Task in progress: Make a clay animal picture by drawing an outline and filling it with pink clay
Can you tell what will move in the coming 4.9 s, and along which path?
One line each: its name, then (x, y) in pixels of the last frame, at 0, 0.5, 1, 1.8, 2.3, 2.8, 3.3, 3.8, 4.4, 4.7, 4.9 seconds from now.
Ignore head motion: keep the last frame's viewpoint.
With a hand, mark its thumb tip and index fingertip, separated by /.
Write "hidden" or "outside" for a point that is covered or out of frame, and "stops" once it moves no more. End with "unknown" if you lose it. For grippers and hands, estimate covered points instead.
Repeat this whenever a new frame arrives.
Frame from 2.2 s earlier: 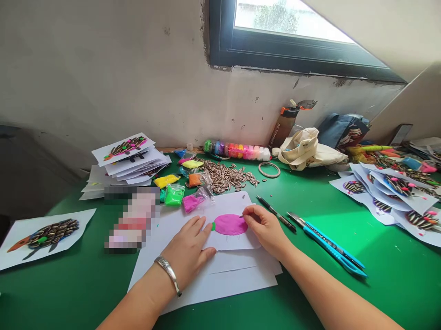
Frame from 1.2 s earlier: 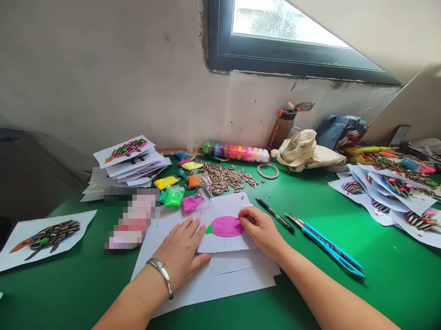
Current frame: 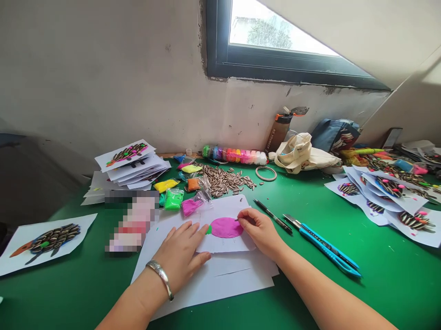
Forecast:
small plastic bag of black clay: (203, 195) (203, 195) (204, 193) (213, 204) (214, 219) (208, 220) stops
left hand: (205, 253)/(209, 228) (198, 221)/(199, 215) (195, 208)/(203, 197) (205, 219)/(213, 193) (221, 221)/(225, 216) (218, 221)/(214, 228) (218, 216)/(216, 221) stops
right hand: (241, 219)/(238, 221) (243, 215)/(237, 216) (239, 211)/(232, 207) (220, 205)/(216, 190) (227, 215)/(220, 210) (226, 217)/(223, 220) (224, 223)/(214, 212) (221, 223)/(218, 224) (222, 224)/(215, 224) (223, 223)/(221, 226) (224, 227)/(220, 223)

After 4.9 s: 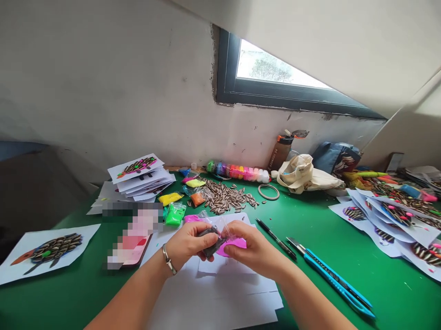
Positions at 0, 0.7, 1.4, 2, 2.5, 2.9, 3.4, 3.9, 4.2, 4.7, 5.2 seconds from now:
small plastic bag of black clay: (211, 242) (211, 246) (209, 244) (203, 229) (201, 232) (201, 229) (201, 226) stops
tiny black clay dot: hidden hidden (229, 234) (237, 219) (240, 218) (243, 216) (237, 215) (240, 215) (243, 217) (238, 218) (241, 216)
left hand: (220, 238)/(217, 242) (221, 242)/(219, 247) (220, 239)/(216, 244) (212, 222)/(210, 226) (211, 224)/(209, 227) (211, 223)/(209, 227) (210, 222)/(208, 225) stops
right hand: (225, 247)/(221, 243) (232, 243)/(225, 244) (229, 239)/(233, 238) (243, 213)/(240, 217) (240, 219)/(243, 223) (243, 215)/(245, 217) (241, 214)/(240, 219) (244, 213)/(242, 219) (243, 214)/(243, 223) (239, 217)/(238, 221) (242, 212)/(241, 223)

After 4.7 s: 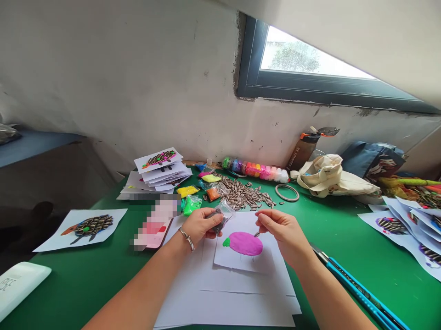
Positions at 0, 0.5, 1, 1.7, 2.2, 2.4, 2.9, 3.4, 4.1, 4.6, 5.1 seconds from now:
tiny black clay dot: (258, 214) (262, 213) (261, 214) (256, 217) (257, 220) (253, 225) (249, 226) (253, 223) (246, 232) (243, 231) (238, 232)
right hand: (260, 214)/(257, 218) (263, 209)/(261, 220) (265, 212)/(261, 219) (259, 216)/(257, 219) (256, 217)/(258, 233) (253, 222)/(254, 232) (250, 224)/(249, 229) (252, 222)/(251, 229) (246, 230)/(251, 237) (245, 232)/(244, 236) (244, 235)/(238, 239)

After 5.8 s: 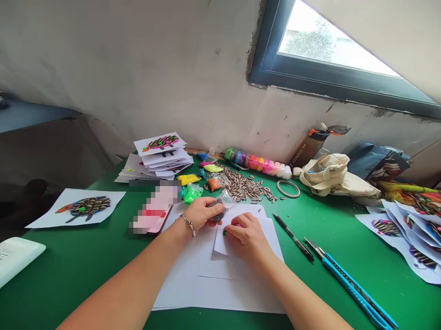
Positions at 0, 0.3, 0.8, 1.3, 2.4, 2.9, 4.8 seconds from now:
left hand: (230, 206)/(224, 209) (230, 205)/(224, 209) (230, 206)/(224, 210) (230, 205)/(224, 209) (230, 206)/(224, 209) (230, 206)/(224, 209) (225, 197)/(219, 204)
right hand: (230, 230)/(224, 235) (232, 231)/(223, 232) (236, 236)/(227, 239) stops

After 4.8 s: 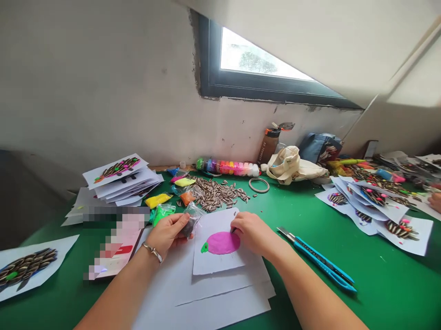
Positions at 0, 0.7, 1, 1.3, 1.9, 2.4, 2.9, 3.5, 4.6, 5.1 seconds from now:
small plastic bag of black clay: (189, 222) (196, 225) (200, 233) (197, 235) (199, 242) (198, 240) (194, 238) (199, 236) stops
left hand: (194, 215)/(192, 222) (201, 226)/(200, 221) (206, 232)/(206, 226) (207, 233)/(207, 227) (209, 238)/(210, 238) (207, 234)/(209, 231) (207, 233)/(209, 233) (209, 233)/(208, 230) (209, 234)/(208, 233) (210, 237)/(209, 235)

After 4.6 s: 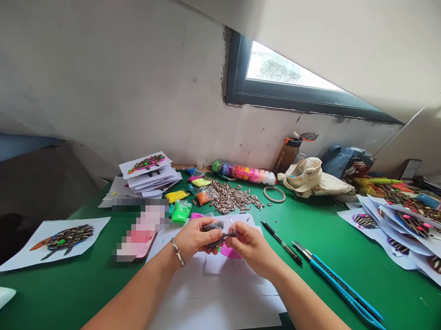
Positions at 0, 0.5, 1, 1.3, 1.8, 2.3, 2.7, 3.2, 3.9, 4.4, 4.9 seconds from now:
small plastic bag of black clay: (215, 233) (216, 234) (216, 233) (208, 224) (204, 214) (200, 212) (200, 208) (203, 215) stops
left hand: (225, 231)/(223, 231) (226, 234)/(223, 234) (225, 234)/(222, 233) (216, 216)/(213, 221) (208, 214)/(204, 205) (203, 219)/(201, 204) (203, 215)/(196, 199) (224, 227)/(223, 219) (234, 234)/(232, 233) (234, 234)/(231, 237) (233, 233)/(229, 240)
right hand: (226, 237)/(231, 243) (235, 223)/(233, 236) (237, 223)/(241, 234) (238, 224)/(242, 227) (239, 224)/(240, 228) (241, 220)/(241, 221) (239, 218)/(241, 227) (235, 225)/(236, 230) (231, 239)/(224, 237) (232, 235)/(225, 236) (233, 235)/(229, 241)

